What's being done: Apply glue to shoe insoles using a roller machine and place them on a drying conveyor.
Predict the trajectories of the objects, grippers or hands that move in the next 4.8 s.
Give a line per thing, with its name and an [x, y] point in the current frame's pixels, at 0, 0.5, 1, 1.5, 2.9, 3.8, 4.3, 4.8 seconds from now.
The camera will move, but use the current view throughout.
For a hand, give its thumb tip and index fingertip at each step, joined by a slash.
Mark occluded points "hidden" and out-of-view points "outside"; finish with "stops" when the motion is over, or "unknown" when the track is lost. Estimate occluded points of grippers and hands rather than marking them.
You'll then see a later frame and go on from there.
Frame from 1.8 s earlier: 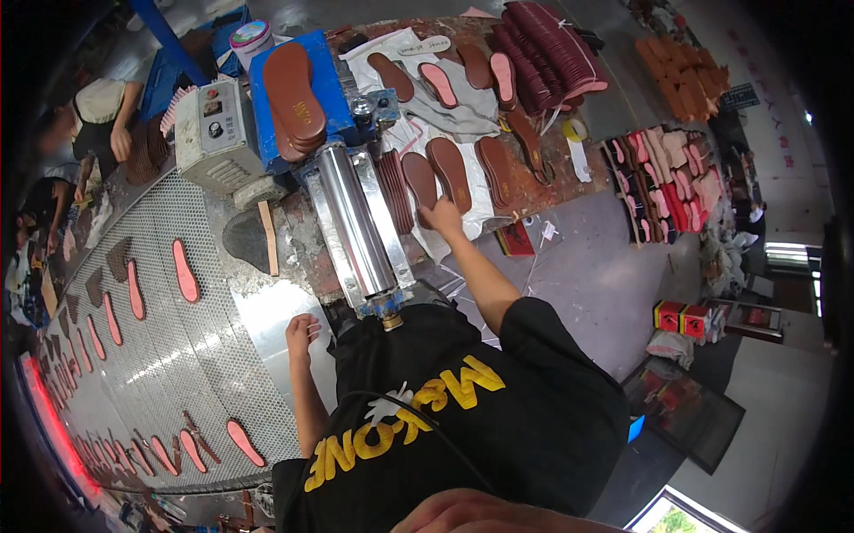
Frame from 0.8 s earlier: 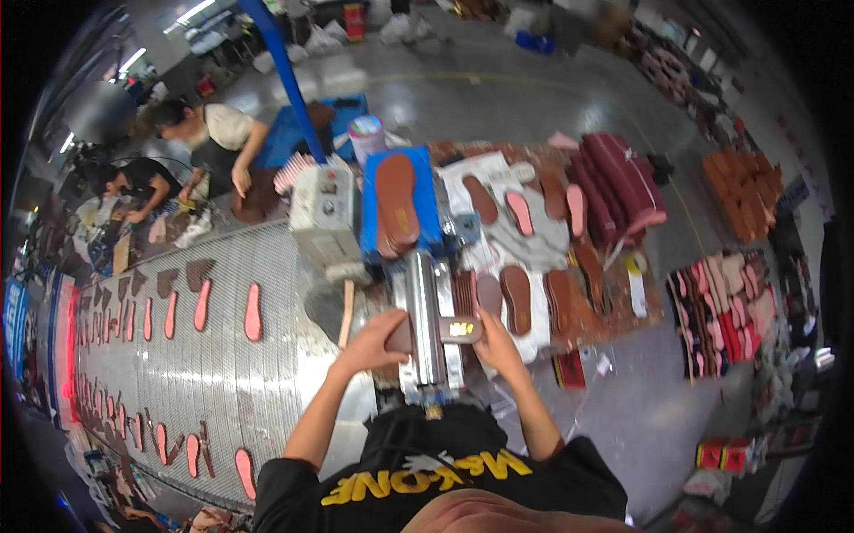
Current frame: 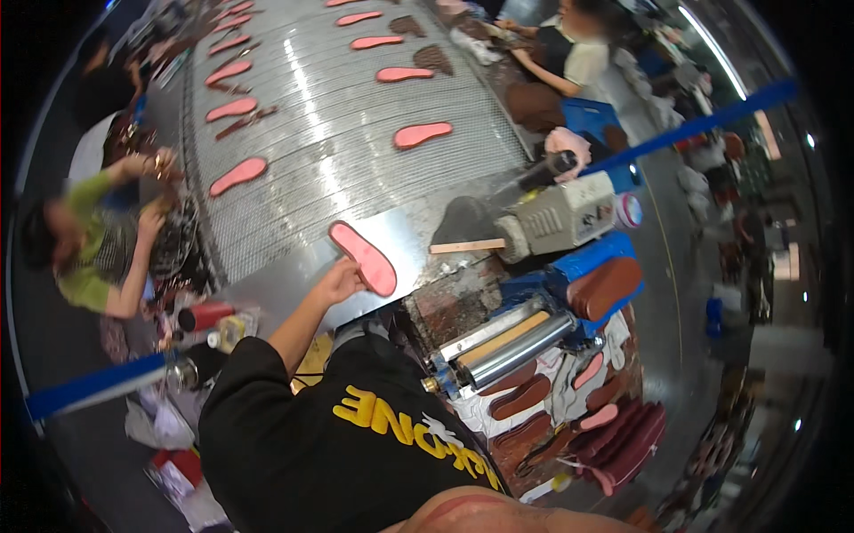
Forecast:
brown insole with pink underside: [363, 257] [275, 209] stops
brown insole with pink underside: [607, 285] [607, 285] [607, 285] [612, 283] [517, 408] [456, 273] [378, 217] [417, 139]
left hand: [356, 262]/[366, 257] [263, 261]/[269, 261] [378, 282]/[380, 282] [401, 293]/[403, 287] [453, 309]/[470, 304] [419, 278]/[452, 260] [349, 203]/[363, 214] [375, 204]/[373, 211]
right hand: [437, 413]/[433, 410] [440, 407]/[436, 404] [606, 327]/[624, 327] [592, 301]/[608, 311] [560, 437]/[562, 434] [436, 404]/[429, 406] [433, 411]/[426, 411] [423, 413]/[415, 416]

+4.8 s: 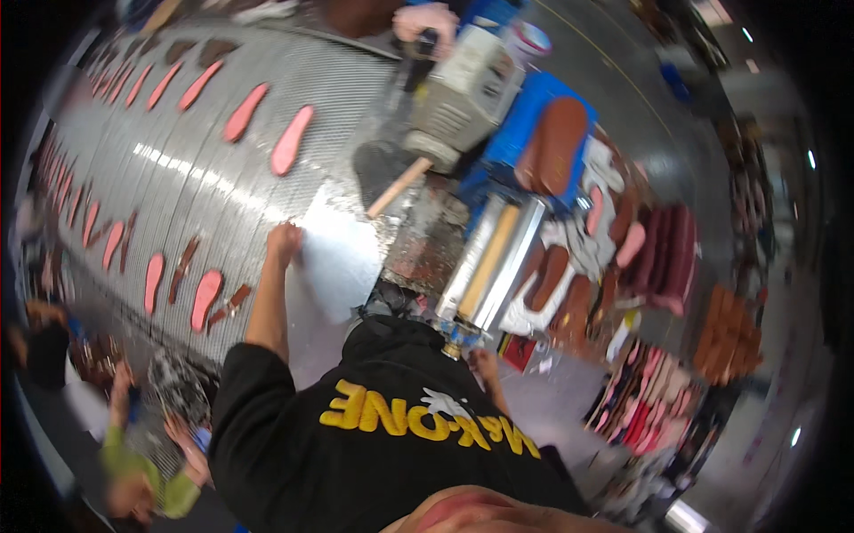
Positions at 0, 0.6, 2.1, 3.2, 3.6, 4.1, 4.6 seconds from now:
brown insole with pink underside: hidden [534, 266] [423, 256] [237, 317] stops
brown insole with pink underside: [559, 144] [559, 144] [559, 144] [559, 144] [559, 144] [558, 137] [552, 261]
left hand: [291, 220]/[296, 226] [367, 279]/[366, 280] [395, 265]/[398, 224] [296, 312]/[300, 315] [347, 276]/[348, 282] [372, 275]/[375, 277] [390, 266]/[401, 258]
right hand: [473, 350]/[469, 356] [503, 283]/[519, 289] [481, 338]/[480, 327] [502, 341]/[498, 343] [574, 188]/[597, 178] [541, 172]/[574, 165] [617, 272]/[616, 267]

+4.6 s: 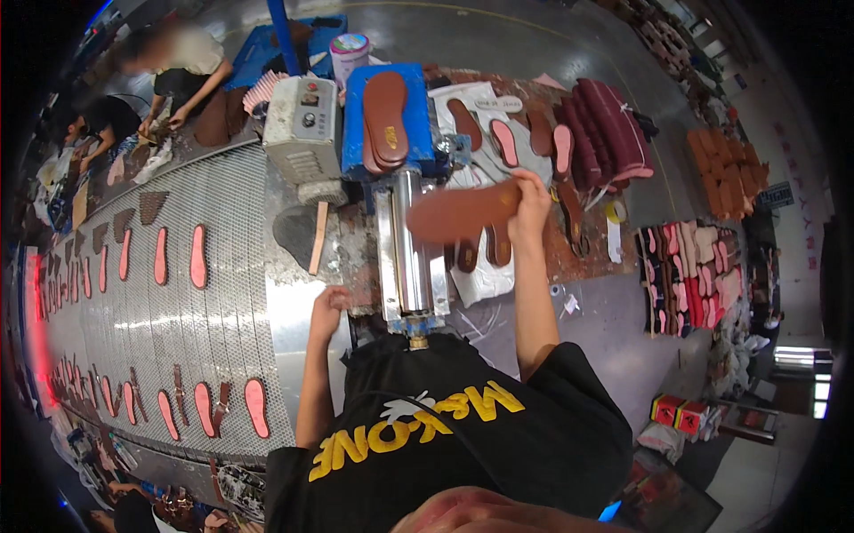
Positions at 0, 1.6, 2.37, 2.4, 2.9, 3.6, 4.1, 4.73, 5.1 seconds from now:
brown insole with pink underside: [462, 212] [265, 300] [221, 242] stops
brown insole with pink underside: [467, 251] [467, 251] [467, 251] [467, 251] [470, 228] [458, 239] [355, 253] [298, 352] [269, 398]
left hand: [342, 303]/[347, 292] [239, 326]/[255, 318] [337, 329]/[340, 334] [343, 330]/[346, 335] [353, 324]/[355, 323] [391, 291]/[396, 239] [337, 274]/[330, 236] [300, 352]/[302, 344] [270, 402]/[271, 393]
right hand: [523, 179]/[518, 176] [474, 327]/[468, 327] [484, 264]/[492, 263] [478, 260]/[490, 258] [468, 258]/[479, 257] [494, 239]/[480, 249] [459, 319]/[464, 326] [473, 313]/[469, 317] [470, 311]/[472, 316]

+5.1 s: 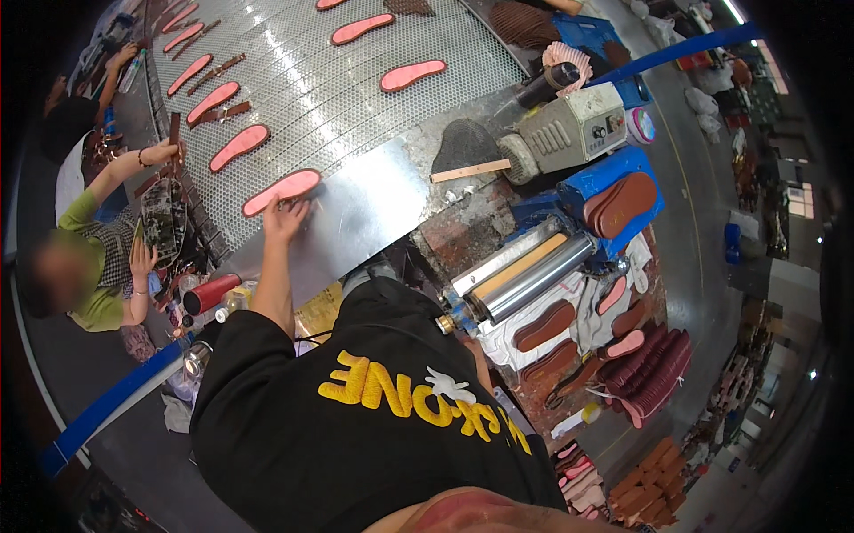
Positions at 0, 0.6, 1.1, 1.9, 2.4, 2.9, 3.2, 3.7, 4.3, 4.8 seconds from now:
brown insole with pink underside: [282, 192] [276, 190] [283, 180] [291, 189] [290, 171] stops
brown insole with pink underside: [624, 204] [624, 204] [624, 204] [620, 246] [533, 303] [486, 218] [393, 181] [397, 114] [412, 78] [412, 78]
left hand: [278, 195]/[286, 192] [358, 214]/[360, 214] [272, 182]/[259, 185] [283, 182]/[275, 180] [473, 240]/[508, 213] [458, 207]/[498, 191] [384, 183]/[395, 187] [364, 101]/[383, 110] [380, 177]/[375, 184] [399, 238]/[398, 240]
right hand: [461, 338]/[457, 343] [466, 356]/[461, 357] [634, 279]/[644, 278] [652, 297]/[656, 292] [561, 336]/[555, 330] [455, 347]/[447, 346] [444, 359]/[440, 359] [441, 352]/[436, 352] [481, 354]/[472, 360] [524, 332]/[532, 347]

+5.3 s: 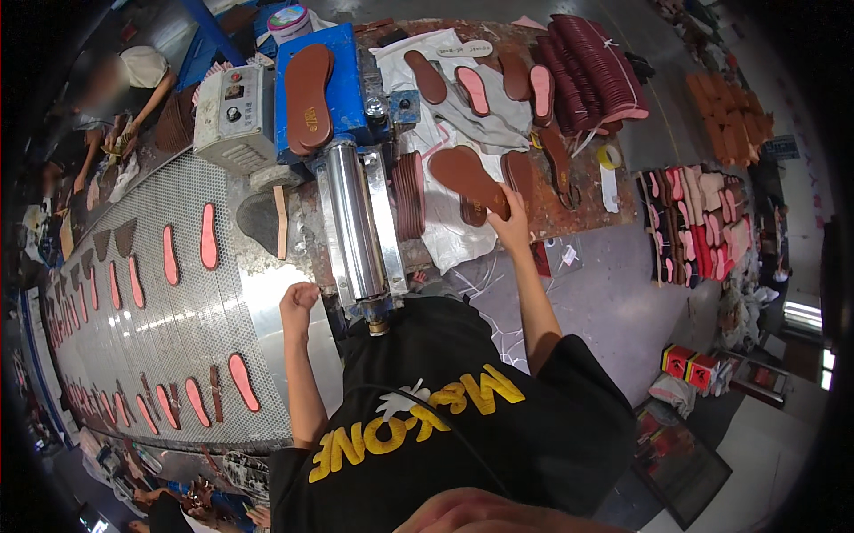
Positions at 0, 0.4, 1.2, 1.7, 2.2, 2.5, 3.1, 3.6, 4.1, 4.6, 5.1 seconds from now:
brown insole with pink underside: [468, 181] [373, 224] [274, 314] [255, 369] [254, 382] [249, 373] [266, 366] hidden hidden hidden [259, 376]
brown insole with pink underside: [310, 95] [310, 95] [310, 95] [310, 95] [310, 95] [310, 95] [313, 87] [424, 147] [362, 229] [269, 248] [229, 292]
left hand: [315, 292]/[311, 285] [329, 263]/[325, 212] [292, 320]/[283, 302] [259, 364]/[262, 356] [261, 381]/[265, 383] [254, 377]/[253, 384] [270, 370]/[269, 375] [279, 366]/[278, 368] [329, 272]/[317, 221] [269, 288]/[256, 253] [215, 308]/[223, 307]
right hand: [494, 212]/[504, 186] [428, 236]/[429, 198] [465, 290]/[464, 293] [455, 280]/[450, 281] [455, 279]/[456, 281] [483, 207]/[487, 201] [309, 117]/[337, 71] [456, 170]/[457, 141] [435, 228]/[424, 194] [479, 311]/[473, 300] [475, 329]/[467, 319]

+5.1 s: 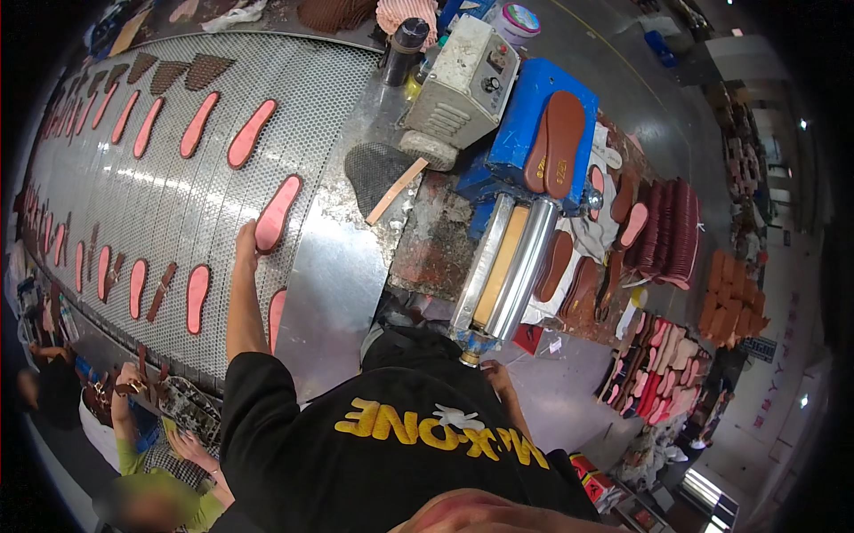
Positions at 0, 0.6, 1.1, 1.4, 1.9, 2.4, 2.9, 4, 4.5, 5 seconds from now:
brown insole with pink underside: [278, 213] [328, 133] [315, 123] stops
left hand: [253, 221]/[259, 223] [308, 148]/[308, 146] [320, 180]/[321, 190] [352, 281]/[352, 287] [350, 325]/[350, 326] [354, 323]/[352, 320] [353, 320]/[350, 319] [347, 328]/[347, 325] [342, 338]/[339, 337] [352, 346]/[327, 331]
right hand: [487, 377]/[482, 365] [480, 384]/[479, 377] [519, 346]/[518, 346] [544, 291]/[560, 292] [536, 278]/[547, 279] [536, 279]/[546, 278] [537, 279]/[546, 278] [544, 290]/[554, 287] stops

